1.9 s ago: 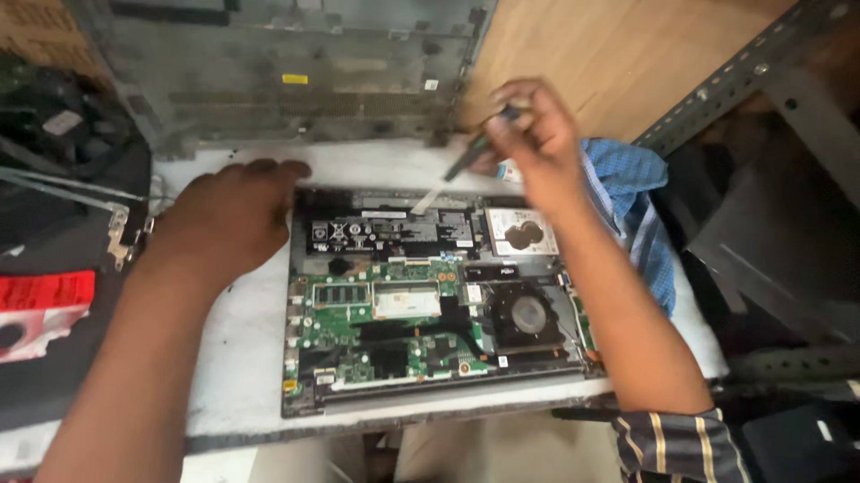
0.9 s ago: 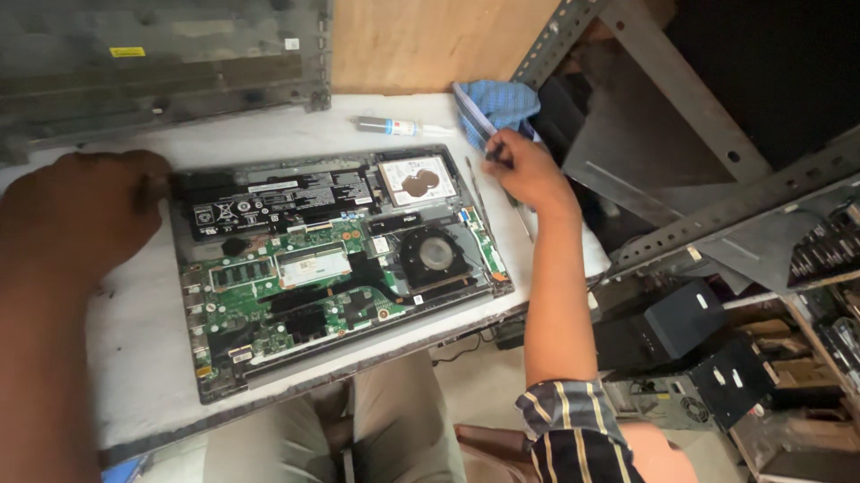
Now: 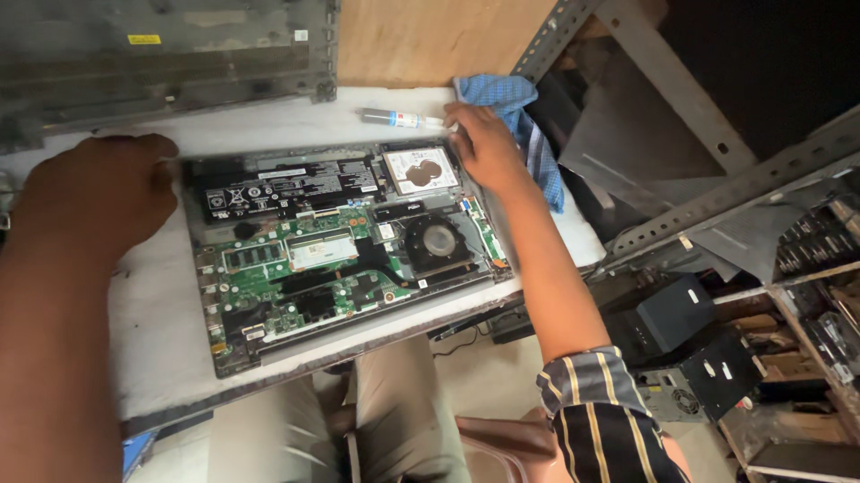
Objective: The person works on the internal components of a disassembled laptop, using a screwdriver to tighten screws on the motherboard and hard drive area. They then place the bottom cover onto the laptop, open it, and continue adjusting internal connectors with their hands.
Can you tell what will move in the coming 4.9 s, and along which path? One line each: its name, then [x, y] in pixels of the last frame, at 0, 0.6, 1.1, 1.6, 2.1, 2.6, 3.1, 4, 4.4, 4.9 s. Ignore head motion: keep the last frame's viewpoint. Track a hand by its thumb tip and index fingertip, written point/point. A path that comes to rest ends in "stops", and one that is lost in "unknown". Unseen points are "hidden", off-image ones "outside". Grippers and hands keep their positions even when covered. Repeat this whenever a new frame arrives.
small glue tube: [402, 119] [465, 108] [462, 106] [462, 107] [464, 113] [462, 112] [461, 114] [460, 119] [448, 108] [448, 107]
gray laptop bottom cover: [155, 34] [155, 34] [155, 34] [155, 34] [155, 34] [155, 34] [155, 34] [135, 61] [129, 69] [157, 53]
left hand: [161, 181]/[164, 153] [125, 167]/[124, 144] [231, 183]/[222, 168] [345, 296]/[364, 281] [342, 286]/[364, 273] [337, 277]/[358, 262] [189, 175]/[186, 165] [218, 185]/[204, 176] outside outside
right hand: [454, 137]/[450, 119] [486, 137]/[494, 125] [468, 136]/[491, 130] [467, 134]/[486, 128] [465, 136]/[485, 132] [464, 139]/[482, 134] [464, 144]/[480, 138] [465, 139]/[478, 139] [449, 127]/[462, 128] [464, 119]/[455, 122]

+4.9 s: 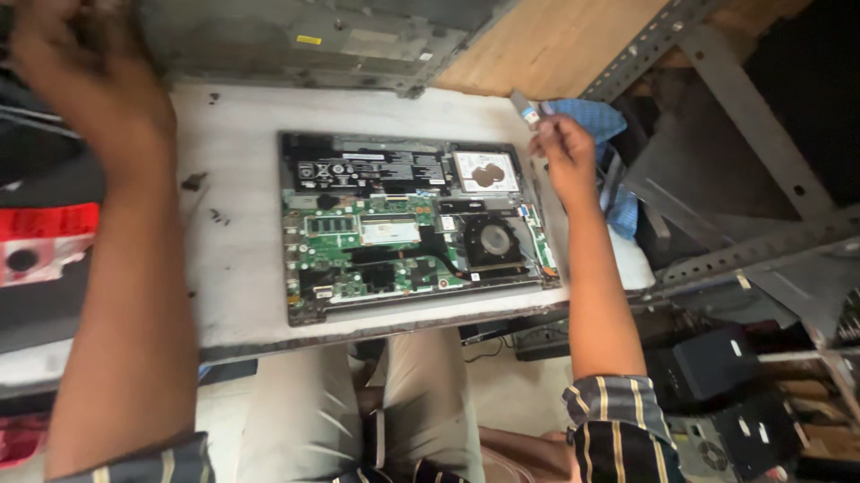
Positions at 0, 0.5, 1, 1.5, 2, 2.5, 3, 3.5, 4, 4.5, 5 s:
gray laptop bottom cover: [302, 30] [400, 63] [476, 100] [456, 222] [431, 242] [426, 246] [439, 247] [447, 231] [420, 183] [457, 132] [412, 170]
left hand: [114, 12]/[113, 14] [211, 56]/[227, 38] [290, 73]/[295, 79] [260, 222]/[264, 196] [268, 252]/[267, 229] [275, 257]/[268, 236] [291, 245]/[290, 235] [279, 241]/[272, 219] [181, 263]/[154, 195] [257, 302]/[284, 213] [222, 292]/[210, 200]
right hand: [544, 127]/[534, 129] [578, 113]/[518, 105] [695, 127]/[614, 98] [640, 249]/[601, 199] [583, 270]/[576, 224] [571, 266]/[562, 234] [575, 257]/[567, 238] [580, 250]/[584, 231] [593, 219]/[590, 178] [437, 303]/[472, 254] [338, 362]/[336, 326]

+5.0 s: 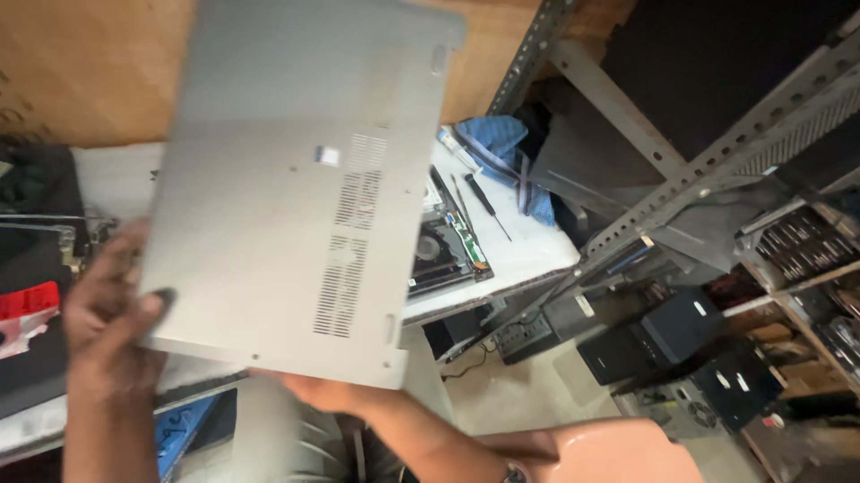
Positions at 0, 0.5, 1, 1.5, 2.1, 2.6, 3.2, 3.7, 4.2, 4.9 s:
gray laptop bottom cover: [296, 181] [345, 304] [354, 244] [349, 228] [342, 238] [345, 237] [343, 237] [345, 233] [341, 237] [360, 219]
left hand: [171, 302]/[158, 236] [174, 332]/[197, 274] [184, 282]/[209, 243] [207, 286]/[218, 242] [219, 276]/[215, 247] [224, 274]/[216, 243] [224, 273]/[214, 242] [224, 273]/[213, 239] [228, 275]/[215, 246] [240, 294]/[215, 222]
right hand: [282, 357]/[277, 327] [552, 214]/[482, 193] [476, 221]/[471, 196] [469, 213]/[470, 195] [456, 217]/[458, 203] [454, 220]/[458, 204] [456, 225]/[464, 210] [464, 223]/[466, 209] [465, 223]/[465, 214] [489, 212]/[492, 199]

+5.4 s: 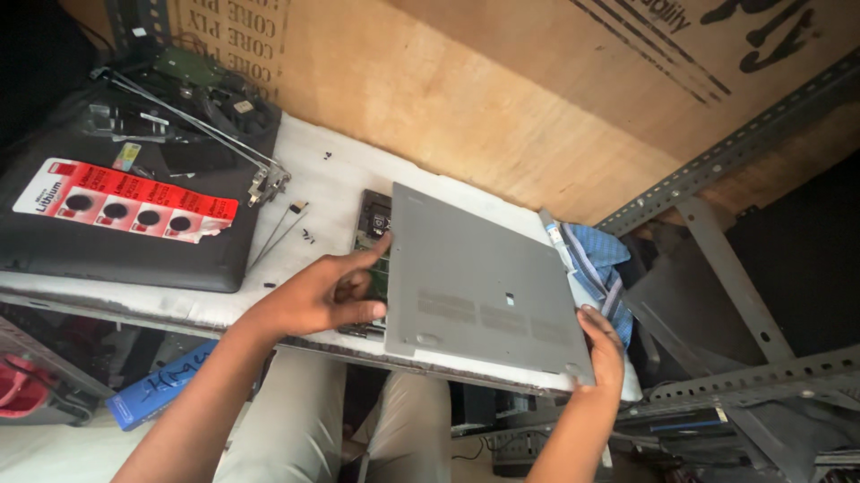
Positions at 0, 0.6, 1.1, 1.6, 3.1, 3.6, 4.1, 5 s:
gray laptop bottom cover: [484, 283] [461, 275] [462, 281] [471, 288] [475, 290] [448, 291] [450, 258] [504, 160]
left hand: [381, 314]/[389, 236] [356, 240]/[355, 245] [363, 249]/[353, 249] [376, 264]/[370, 241] [352, 273]/[375, 243] unknown
right hand: [582, 316]/[583, 307] [564, 333]/[570, 311] [564, 327]/[572, 312] [566, 326]/[572, 316] [566, 327]/[574, 314] [575, 328]/[581, 313] [591, 325]/[592, 313] [595, 321]/[592, 311]

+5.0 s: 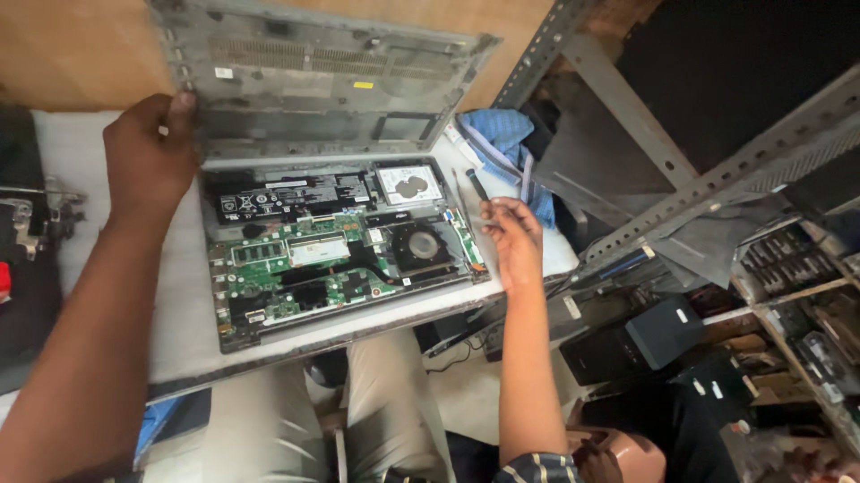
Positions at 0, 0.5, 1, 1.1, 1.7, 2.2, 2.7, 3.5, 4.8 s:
gray laptop bottom cover: [322, 74] [317, 77] [282, 56] stops
left hand: [191, 102]/[188, 125] [200, 140]/[186, 109] [264, 191]/[274, 181] [271, 193]/[281, 185] [284, 195]/[290, 194] [297, 208]/[294, 200] [294, 199]/[285, 203] [300, 206]/[287, 204] [291, 211]/[281, 207]
right hand: [501, 211]/[496, 202] [498, 211]/[494, 203] [452, 181]/[447, 173] [411, 168]/[405, 160] [315, 190]/[308, 184] [316, 194]/[307, 186] [316, 195]/[308, 184] [317, 195]/[306, 187] [307, 197]/[305, 189]

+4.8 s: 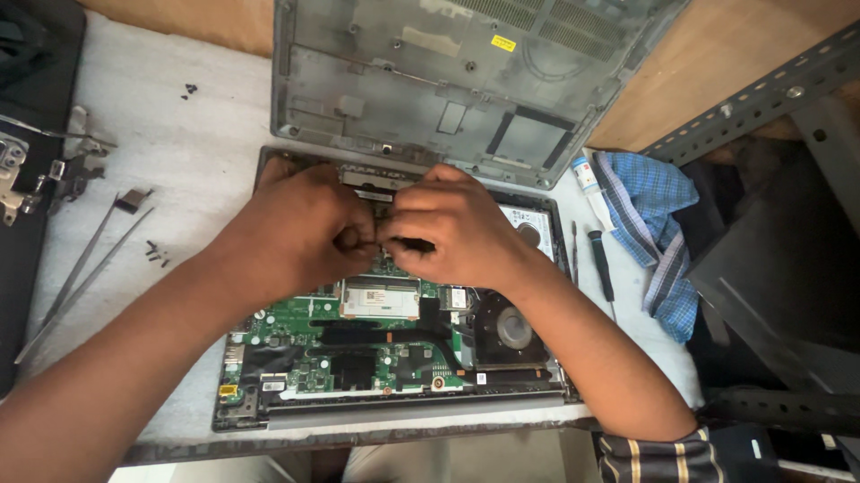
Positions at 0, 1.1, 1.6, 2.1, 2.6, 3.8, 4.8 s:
left hand: [362, 262]/[351, 254] [363, 259]/[350, 254] [361, 262]/[348, 257] [359, 260]/[343, 247] [359, 249]/[350, 229] [362, 254]/[357, 226] [362, 253]/[349, 232]

